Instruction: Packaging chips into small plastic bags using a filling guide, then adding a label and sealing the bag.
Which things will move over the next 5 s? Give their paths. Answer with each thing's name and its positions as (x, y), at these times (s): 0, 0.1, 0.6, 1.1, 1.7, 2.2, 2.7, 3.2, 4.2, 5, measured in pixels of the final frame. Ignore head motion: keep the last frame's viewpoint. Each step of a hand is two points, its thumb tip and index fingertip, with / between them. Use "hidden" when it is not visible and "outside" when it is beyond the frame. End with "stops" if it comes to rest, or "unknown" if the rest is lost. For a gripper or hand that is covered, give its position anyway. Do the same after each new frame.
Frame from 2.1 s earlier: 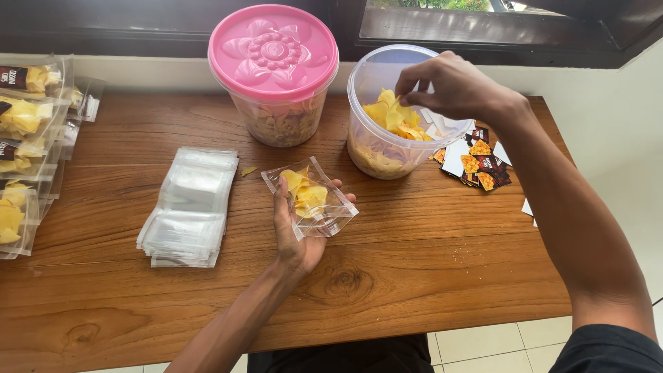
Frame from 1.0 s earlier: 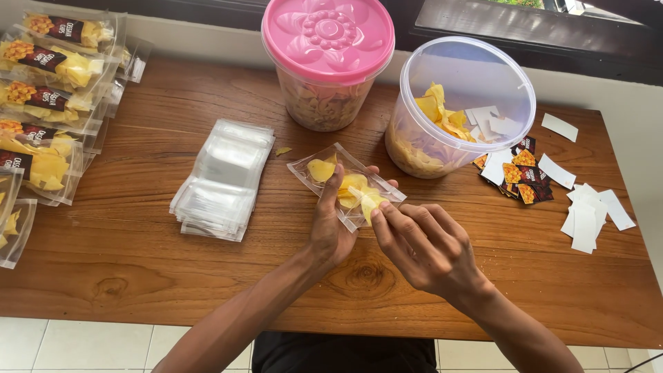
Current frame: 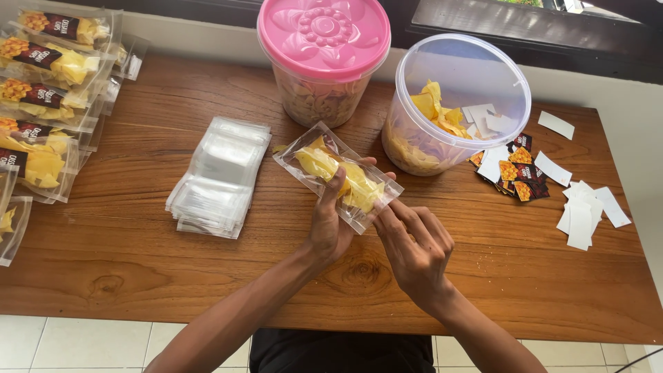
clear zip bag of yellow chips: (338, 177) (338, 177) (341, 179) (344, 180) (344, 178) (356, 184) (386, 184) (381, 217) (386, 221) (389, 220)
left hand: (342, 173)/(364, 161) (344, 176)/(365, 166) (351, 176)/(355, 157) (355, 182)/(365, 166) (346, 172)/(380, 173) (355, 176)/(381, 175) (328, 159)/(358, 229) (386, 183)/(394, 185) (391, 188)/(397, 180) (380, 188)/(384, 183)
right hand: (373, 211)/(375, 203) (370, 214)/(368, 204) (384, 225)/(358, 201) (379, 220)/(354, 210) (378, 220)/(360, 209) (389, 231)/(385, 222) (411, 184)/(409, 181) (413, 183)/(406, 183) (406, 189)/(406, 191) (405, 190)/(407, 191)

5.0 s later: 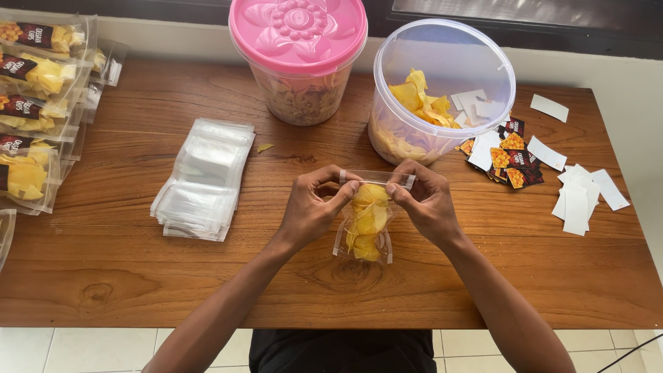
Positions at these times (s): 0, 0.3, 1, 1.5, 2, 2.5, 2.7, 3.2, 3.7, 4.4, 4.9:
clear zip bag of yellow chips: (368, 217) (369, 218) (367, 228) (368, 214) (367, 218) (364, 233) stops
left hand: (358, 184)/(363, 179) (362, 189)/(367, 186) (369, 194)/(370, 194) (358, 180)/(363, 182) (352, 184)/(351, 178) (398, 239)/(389, 207) (411, 238)/(412, 193) (354, 242)/(380, 176) (396, 205)/(418, 187) (460, 244)/(483, 253) (447, 239)/(467, 247)
right hand: (386, 184)/(388, 186) (382, 187)/(384, 188) (374, 196)/(375, 196) (391, 182)/(390, 181) (388, 181)/(388, 179) (401, 193)/(379, 176) (420, 203)/(373, 196) (393, 226)/(397, 187) (407, 324)/(425, 238) (500, 165)/(519, 150) (519, 162)/(522, 164)

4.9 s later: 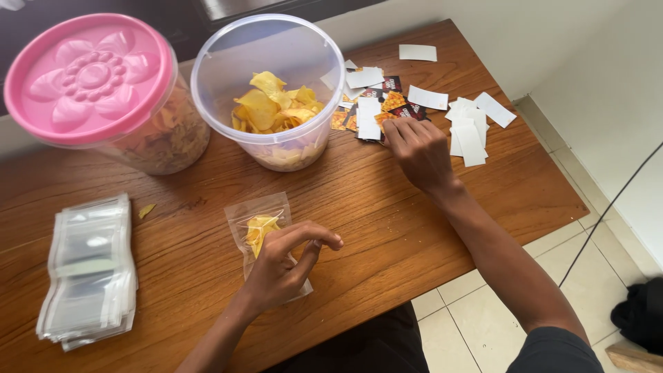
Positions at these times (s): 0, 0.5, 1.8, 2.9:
cassava chips sticker label: (386, 121) (269, 206) (237, 201) (241, 205)
left hand: (321, 241)/(337, 242) (258, 208)/(263, 197) (229, 239)/(242, 230) (241, 231)/(245, 229)
right hand: (385, 126)/(388, 127) (283, 232)/(277, 235) (266, 221)/(269, 214) (262, 224)/(264, 219)

